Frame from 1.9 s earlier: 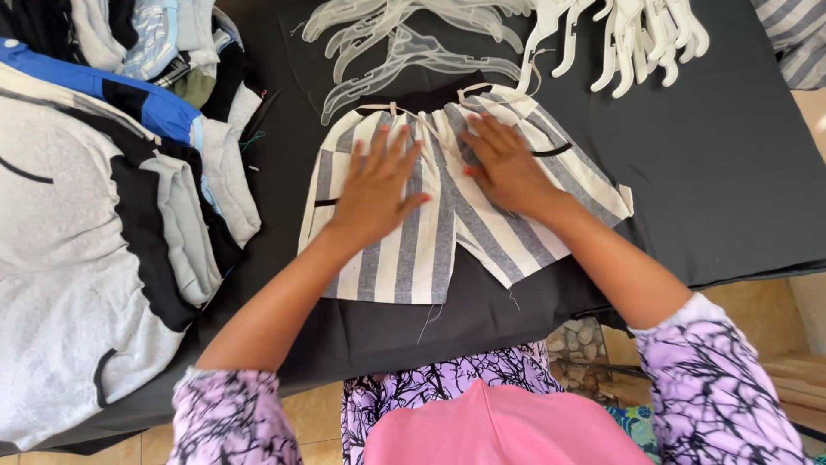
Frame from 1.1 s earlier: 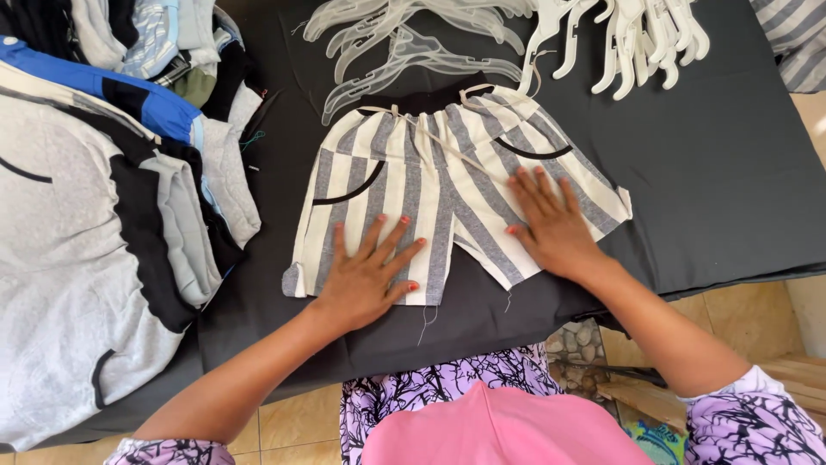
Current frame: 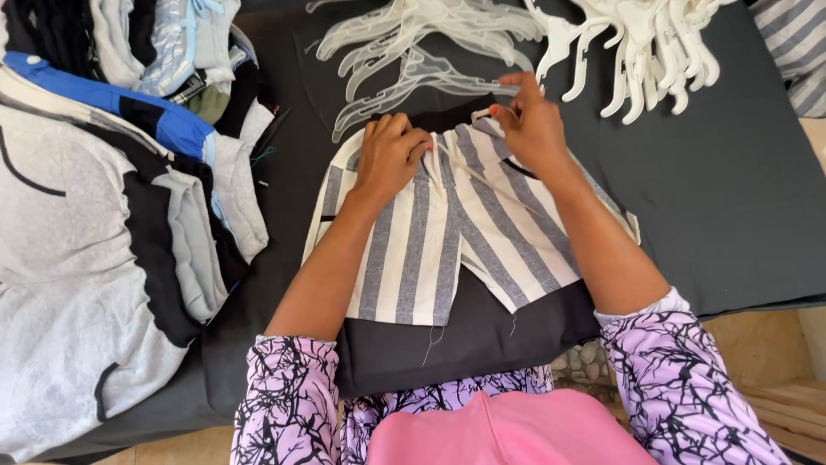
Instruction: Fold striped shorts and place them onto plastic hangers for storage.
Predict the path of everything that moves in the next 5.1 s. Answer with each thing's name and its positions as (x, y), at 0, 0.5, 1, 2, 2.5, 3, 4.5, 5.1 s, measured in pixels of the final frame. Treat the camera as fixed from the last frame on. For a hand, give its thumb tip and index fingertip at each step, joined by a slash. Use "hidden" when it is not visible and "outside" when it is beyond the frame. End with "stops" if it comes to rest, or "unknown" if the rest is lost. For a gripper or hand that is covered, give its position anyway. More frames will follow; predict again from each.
left hand: (430, 144)/(427, 144) (436, 142)/(429, 144) (440, 141)/(430, 145) (438, 135)/(436, 137) (438, 134)/(437, 134) (429, 138)/(446, 117) (384, 140)/(377, 144) (402, 143)/(400, 141)
right hand: (495, 111)/(504, 87) (477, 146)/(462, 147) (474, 148)/(464, 143) (469, 123)/(464, 116) (447, 147)/(449, 139) (447, 136)/(450, 130) (481, 132)/(489, 124) (470, 124)/(472, 127)

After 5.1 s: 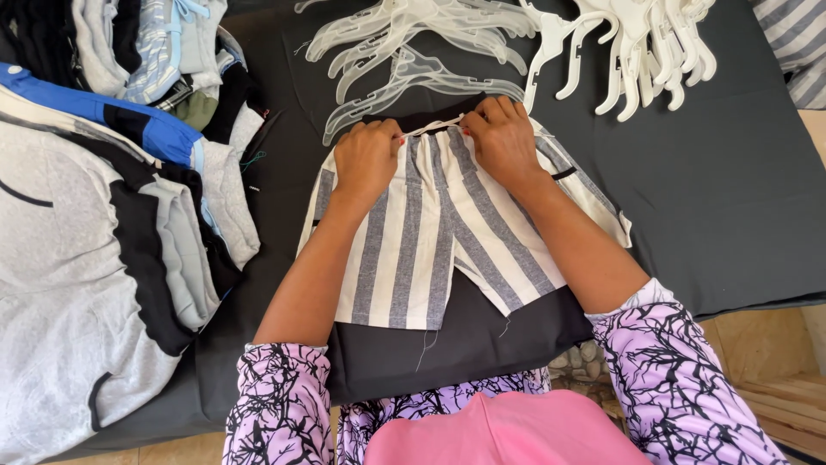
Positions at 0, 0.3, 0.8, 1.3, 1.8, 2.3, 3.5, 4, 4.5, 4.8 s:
left hand: (397, 144)/(395, 142) (395, 136)/(394, 140) (405, 126)/(396, 137) (424, 109)/(419, 121) (423, 121)/(418, 124) (424, 123)/(421, 122) (429, 120)/(425, 118) (417, 124)/(423, 118) stops
right hand: (465, 124)/(467, 127) (468, 115)/(472, 120) (479, 108)/(483, 119) (438, 104)/(444, 112) (444, 119)/(442, 121) (443, 116)/(441, 115) (441, 116)/(438, 116) (448, 112)/(443, 108) stops

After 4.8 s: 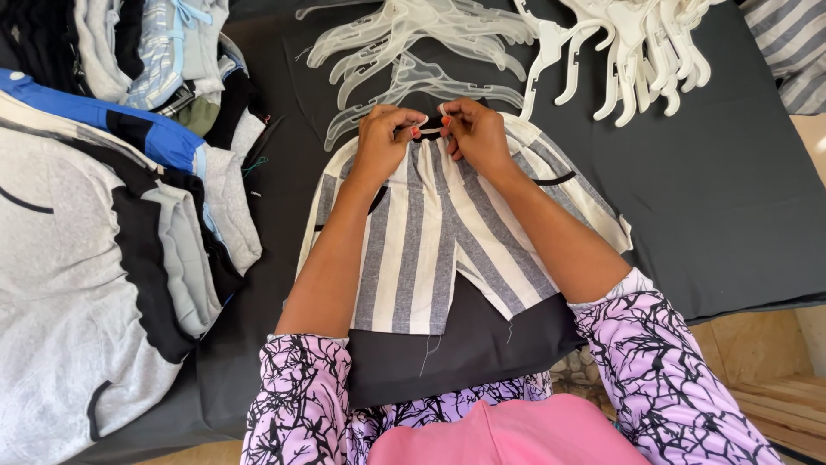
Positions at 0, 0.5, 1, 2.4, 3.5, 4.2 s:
left hand: (416, 130)/(423, 122) (415, 130)/(422, 121) (410, 127)/(418, 119) (427, 135)/(421, 107) (439, 146)/(419, 138) (391, 144)/(381, 153)
right hand: (447, 118)/(442, 112) (447, 118)/(442, 111) (450, 118)/(442, 112) (421, 126)/(426, 119) (434, 127)/(434, 130) (476, 114)/(467, 103)

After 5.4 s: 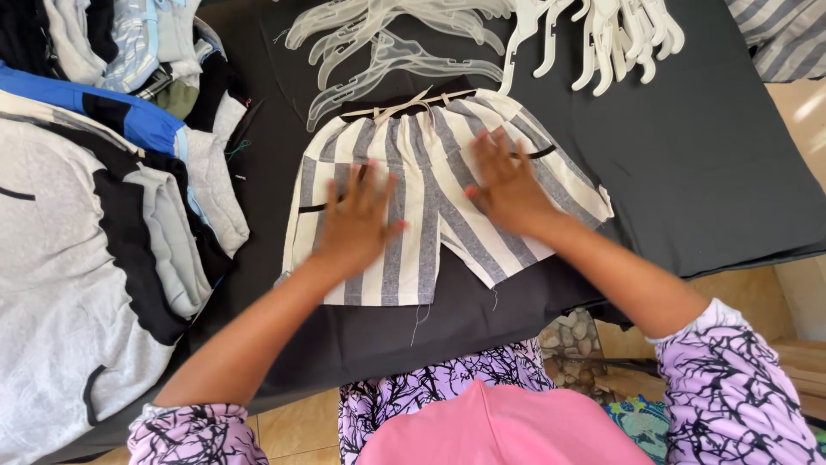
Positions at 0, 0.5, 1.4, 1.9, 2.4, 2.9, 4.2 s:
white plastic hanger: (528, 12) (528, 12) (528, 12) (528, 12) (528, 12) (534, 10) outside
left hand: (407, 220)/(393, 177) (355, 264)/(343, 219) (414, 179)/(405, 140) (367, 122)/(377, 97) (374, 128)/(377, 117) (376, 134)/(371, 114) (378, 138)/(379, 126)
right hand: (463, 189)/(471, 143) (531, 200)/(540, 160) (488, 171)/(488, 131) (511, 166)/(517, 136) (531, 107)/(534, 95) (520, 60)/(511, 57) outside

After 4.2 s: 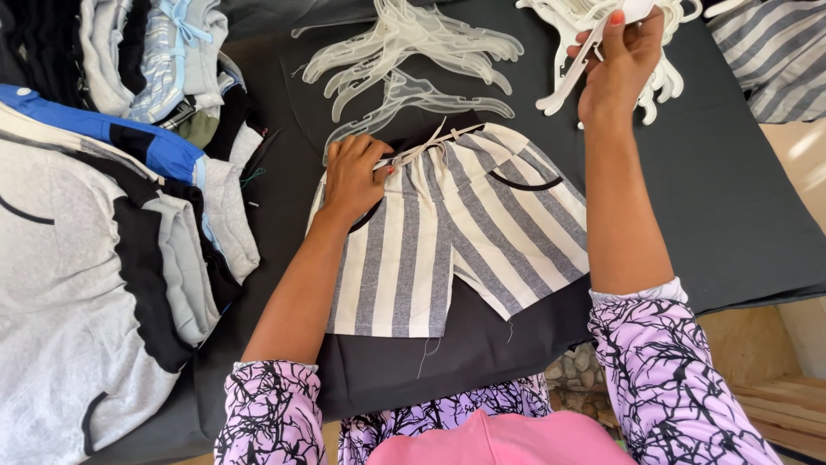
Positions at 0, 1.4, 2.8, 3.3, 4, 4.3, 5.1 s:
white plastic hanger: (626, 10) outside (573, 42) (558, 29) (520, 33) stops
clear plastic hanger: hidden hidden hidden hidden (415, 27) (424, 9) (539, 31)
left hand: (388, 167)/(390, 155) (375, 156)/(396, 152) (390, 161)/(400, 160) (383, 163)/(392, 162) (384, 166)/(390, 161) (382, 166)/(388, 159) (395, 160)/(429, 161)
right hand: (616, 7)/(620, 14) (569, 15)/(565, 32) (589, 65)/(599, 40) (550, 54)/(551, 35) (441, 51)/(441, 31) (451, 42)/(465, 22) (557, 16)/(547, 23)

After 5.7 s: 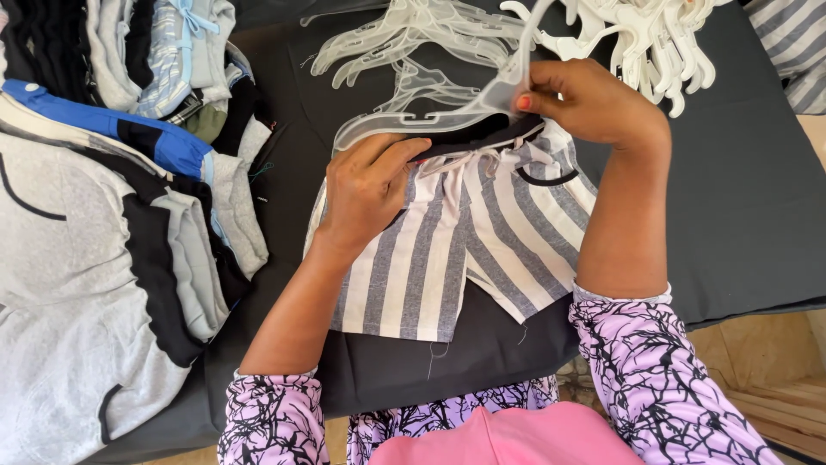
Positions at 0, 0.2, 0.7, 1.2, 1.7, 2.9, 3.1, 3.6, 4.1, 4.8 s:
gray and white striped shorts: (460, 226) (463, 219) (452, 213) (435, 218) (433, 191) (447, 153) (433, 157) (423, 158) (449, 146) (452, 145)
clear plastic hanger: (506, 90) (547, 69) (538, 84) (467, 97) (430, 60) (453, 32) (431, 41) (433, 37) (479, 5) (492, 2)
left hand: (392, 152)/(427, 143) (426, 165)/(401, 161) (380, 151)/(353, 150) (379, 149)/(370, 139) (337, 130)/(329, 81) (356, 143)/(344, 125) (332, 131)/(318, 129) (324, 131)/(316, 121) (342, 152)/(312, 93) (323, 135)/(316, 173)
right hand: (516, 99)/(521, 111) (566, 76)/(548, 67) (571, 81)/(555, 100) (495, 98)/(487, 111) (553, 55)/(535, 35) (578, 49)/(590, 47) (537, 103)/(584, 2) (541, 91)/(562, 8) (553, 39)/(586, 30) (560, 38)/(590, 17)

